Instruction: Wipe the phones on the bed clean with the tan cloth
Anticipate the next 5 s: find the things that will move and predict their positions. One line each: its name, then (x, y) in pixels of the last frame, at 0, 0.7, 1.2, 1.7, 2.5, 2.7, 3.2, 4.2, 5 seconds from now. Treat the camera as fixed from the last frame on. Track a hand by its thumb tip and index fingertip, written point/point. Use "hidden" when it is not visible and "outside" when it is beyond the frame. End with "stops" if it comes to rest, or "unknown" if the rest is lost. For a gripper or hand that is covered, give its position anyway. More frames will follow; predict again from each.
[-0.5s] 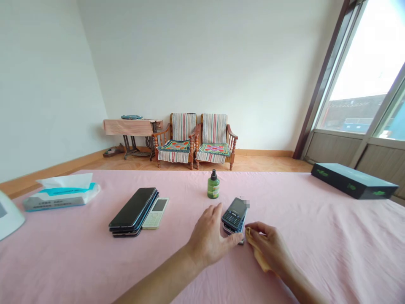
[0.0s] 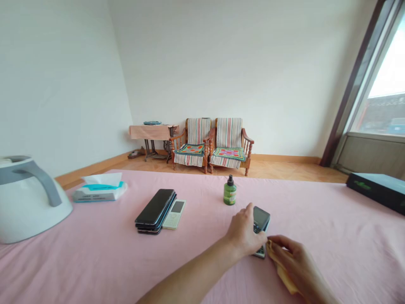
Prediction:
black keypad phone: (258, 222) (175, 209) (175, 209) (175, 211) (175, 211) (175, 211) hidden hidden hidden
blue keypad phone: hidden (257, 230) (257, 230) (257, 230) (243, 214) (206, 202) (175, 206) stops
gray touchscreen phone: hidden hidden hidden hidden (256, 231) (256, 231) (256, 231) (256, 231) (245, 228)
tan cloth: (282, 270) (277, 265) (275, 262) (282, 270) (282, 268) (282, 272) (280, 269) stops
left hand: (263, 236)/(256, 207) (177, 217)/(181, 202) (178, 219)/(183, 222) (218, 231)/(222, 221) (242, 223)/(238, 204) (204, 211)/(206, 195) (177, 213)/(176, 205) (198, 220)/(200, 205) (245, 238)/(242, 223)

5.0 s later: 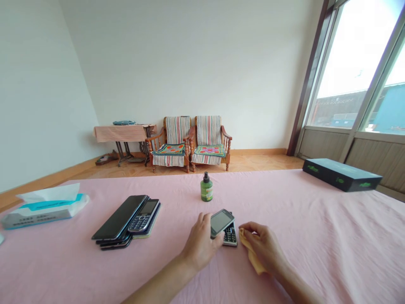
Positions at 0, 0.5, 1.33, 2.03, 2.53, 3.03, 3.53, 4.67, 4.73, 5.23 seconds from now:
gray touchscreen phone: (220, 223) (194, 249) (155, 214) (140, 213) stops
silver keypad phone: (230, 235) (230, 235) (230, 235) (230, 235) (230, 235) (221, 219) (215, 218) (206, 237) (202, 234) (131, 204)
tan cloth: (252, 253) (254, 246) (248, 246) (246, 245) (248, 252) (246, 249) (230, 254) (215, 263) (214, 267) (224, 260)
left hand: (219, 233)/(217, 218) (191, 267)/(192, 241) (155, 225)/(150, 216) (148, 218)/(137, 203) (222, 249)/(218, 225) (231, 227)/(227, 231) (216, 218)/(220, 227) unknown
right hand: (242, 230)/(237, 232) (245, 223)/(244, 222) (240, 223)/(242, 221) (238, 224)/(237, 222) (237, 228)/(235, 231) (230, 224)/(226, 228) (220, 232)/(215, 229) (215, 251)/(206, 229) (214, 253)/(203, 236) (221, 246)/(217, 240)

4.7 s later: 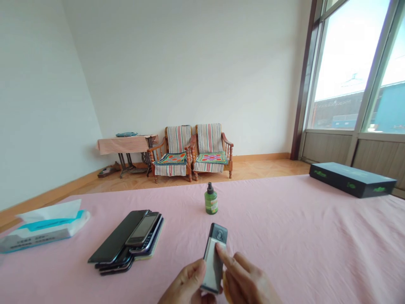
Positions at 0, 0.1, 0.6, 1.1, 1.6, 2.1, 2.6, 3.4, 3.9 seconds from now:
silver keypad phone: (215, 258) (211, 254) (135, 220) (142, 226) stops
tan cloth: (227, 288) (225, 294) (236, 284) (239, 283) (244, 289) (209, 275) (204, 271) (204, 266) (198, 262)
right hand: (226, 273)/(214, 247) (225, 276)/(211, 255) (232, 267)/(226, 260) (231, 266)/(228, 260) (234, 254)/(230, 251) (200, 239)/(205, 236) (204, 241)/(205, 248) (207, 243)/(204, 257) (209, 240)/(208, 254)

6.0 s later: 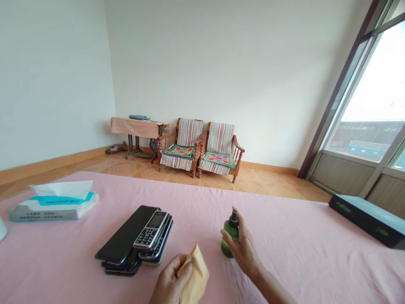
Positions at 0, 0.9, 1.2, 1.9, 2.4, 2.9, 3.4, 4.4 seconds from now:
tan cloth: hidden (196, 278) (201, 264) (202, 264) (198, 259) stops
green spray bottle: (230, 236) (255, 286) (244, 272) (240, 275) stops
right hand: (227, 229)/(235, 209) (252, 258)/(250, 233) (237, 271)/(241, 241) (234, 275)/(233, 244) (235, 273)/(234, 245) (234, 275)/(232, 246) stops

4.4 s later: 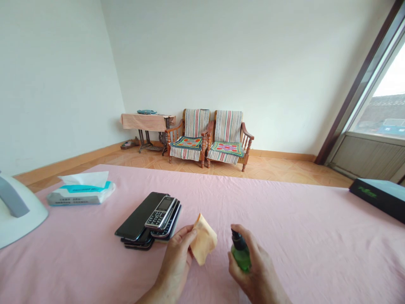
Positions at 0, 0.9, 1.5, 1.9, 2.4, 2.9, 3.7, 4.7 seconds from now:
green spray bottle: (240, 253) (258, 262) (250, 253) (243, 250) (239, 253) (237, 250) (235, 254) (237, 257)
right hand: (237, 253)/(233, 229) (263, 245)/(251, 223) (244, 245)/(248, 222) (236, 246)/(242, 218) (232, 252)/(237, 226) (233, 250)/(233, 225) (229, 255)/(228, 228) (232, 257)/(233, 228)

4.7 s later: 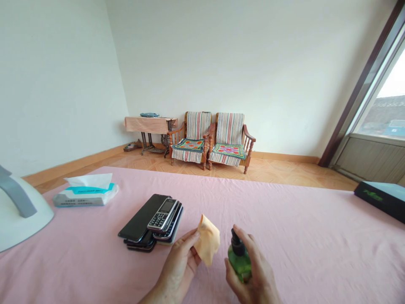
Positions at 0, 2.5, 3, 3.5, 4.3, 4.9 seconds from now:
tan cloth: (207, 240) hidden (213, 254) (220, 267) (226, 264) (228, 269)
green spray bottle: (239, 259) (235, 191) stops
right hand: (234, 259)/(235, 230) (232, 185)/(237, 179) (233, 229)/(224, 228) (229, 261)/(224, 267) (235, 256)/(229, 261) (234, 257)/(225, 257)

